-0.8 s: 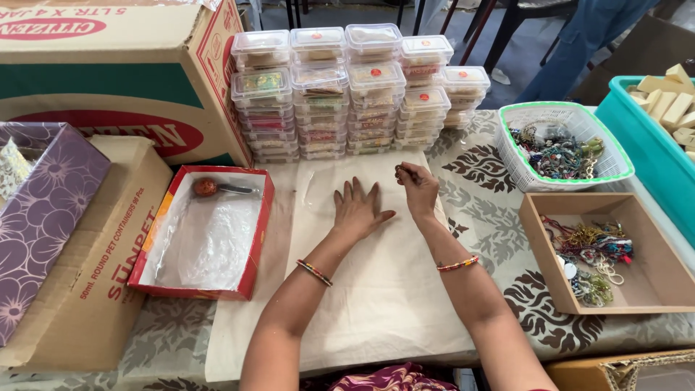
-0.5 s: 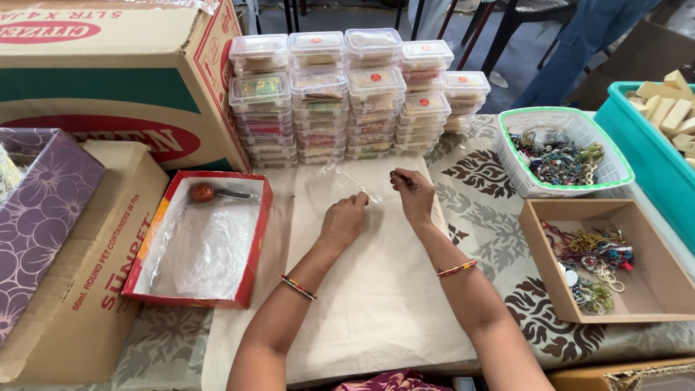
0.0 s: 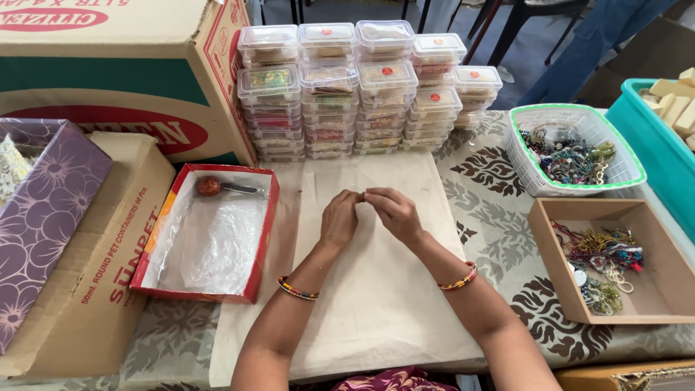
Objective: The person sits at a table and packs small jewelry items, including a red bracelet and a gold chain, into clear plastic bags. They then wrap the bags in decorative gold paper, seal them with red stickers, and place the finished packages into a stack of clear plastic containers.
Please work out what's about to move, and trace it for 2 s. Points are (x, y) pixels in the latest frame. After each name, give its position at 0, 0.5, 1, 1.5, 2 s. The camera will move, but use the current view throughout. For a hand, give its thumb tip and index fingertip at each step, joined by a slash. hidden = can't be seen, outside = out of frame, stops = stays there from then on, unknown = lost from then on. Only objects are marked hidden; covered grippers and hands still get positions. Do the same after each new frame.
small clear plastic bag: (345, 185) (345, 183) (359, 194) (388, 197) (365, 199)
small coiled gold chain: (382, 188) (356, 201) (373, 211) (389, 220) (343, 216)
left hand: (352, 205)/(362, 196) (348, 202)/(366, 188) (347, 186)/(359, 168) (362, 205)/(365, 204) (330, 185)/(332, 184)
right hand: (373, 200)/(369, 194) (367, 208)/(366, 205) (369, 205)/(366, 202) (419, 184)/(427, 187) (390, 207)/(387, 196)

